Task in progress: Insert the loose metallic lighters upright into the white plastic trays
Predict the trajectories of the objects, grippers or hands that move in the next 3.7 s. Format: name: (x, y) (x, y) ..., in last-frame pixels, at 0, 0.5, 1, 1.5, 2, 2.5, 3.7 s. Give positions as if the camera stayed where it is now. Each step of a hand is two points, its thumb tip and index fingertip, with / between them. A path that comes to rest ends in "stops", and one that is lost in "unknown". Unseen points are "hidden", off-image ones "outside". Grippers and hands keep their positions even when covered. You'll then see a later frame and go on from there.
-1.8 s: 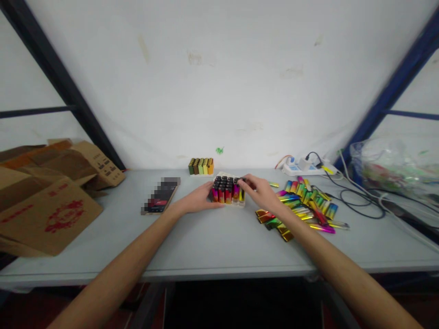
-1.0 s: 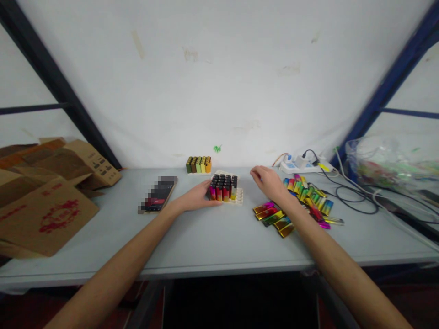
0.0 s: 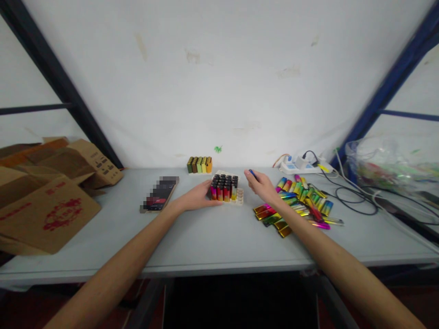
blue and gold metallic lighter: (254, 175) (250, 181) (242, 186) (247, 182) (236, 211) (209, 256) hidden
right hand: (244, 173)/(251, 185) (240, 178)/(247, 187) (242, 175)/(242, 179) (243, 170)/(239, 179) (240, 177)/(242, 187) (221, 268)/(211, 236) outside

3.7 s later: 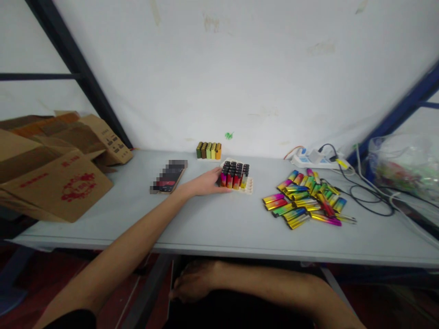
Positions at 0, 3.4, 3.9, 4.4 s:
blue and gold metallic lighter: hidden (228, 235) (250, 168) (251, 170)
right hand: (180, 304)/(175, 307) (225, 257)/(216, 240) (246, 166)/(244, 166) (251, 173)/(248, 168)

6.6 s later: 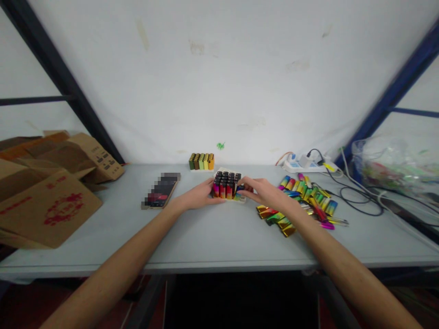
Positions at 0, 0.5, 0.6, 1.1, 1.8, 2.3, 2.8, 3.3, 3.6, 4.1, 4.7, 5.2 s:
pink and gold metallic lighter: (281, 188) (272, 184) (271, 184) (265, 181) (254, 178) (258, 176) (255, 177) (251, 178) (252, 182) (244, 184) stops
blue and gold metallic lighter: (285, 182) (285, 182) (285, 182) (285, 182) (285, 182) (285, 182) (285, 182) (285, 182) (285, 182) (285, 182) (278, 180) (273, 179)
right hand: (239, 193)/(236, 187) (268, 179)/(261, 179) (278, 184)/(269, 184) (266, 185)/(265, 183) (250, 171)/(250, 180) (248, 172)/(257, 185) unknown

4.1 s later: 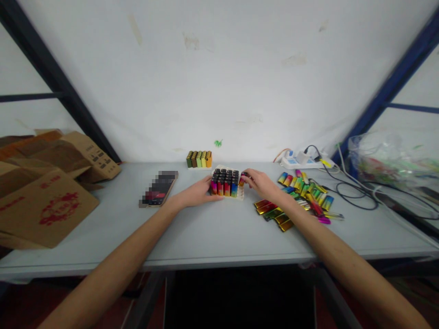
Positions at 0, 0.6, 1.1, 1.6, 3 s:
blue and gold metallic lighter: (282, 178) (275, 177) (271, 176) (261, 175) (252, 175)
right hand: (242, 177)/(243, 179) (273, 174)/(275, 170) (272, 177)/(267, 170) (252, 172)/(254, 165) (249, 164)/(243, 170)

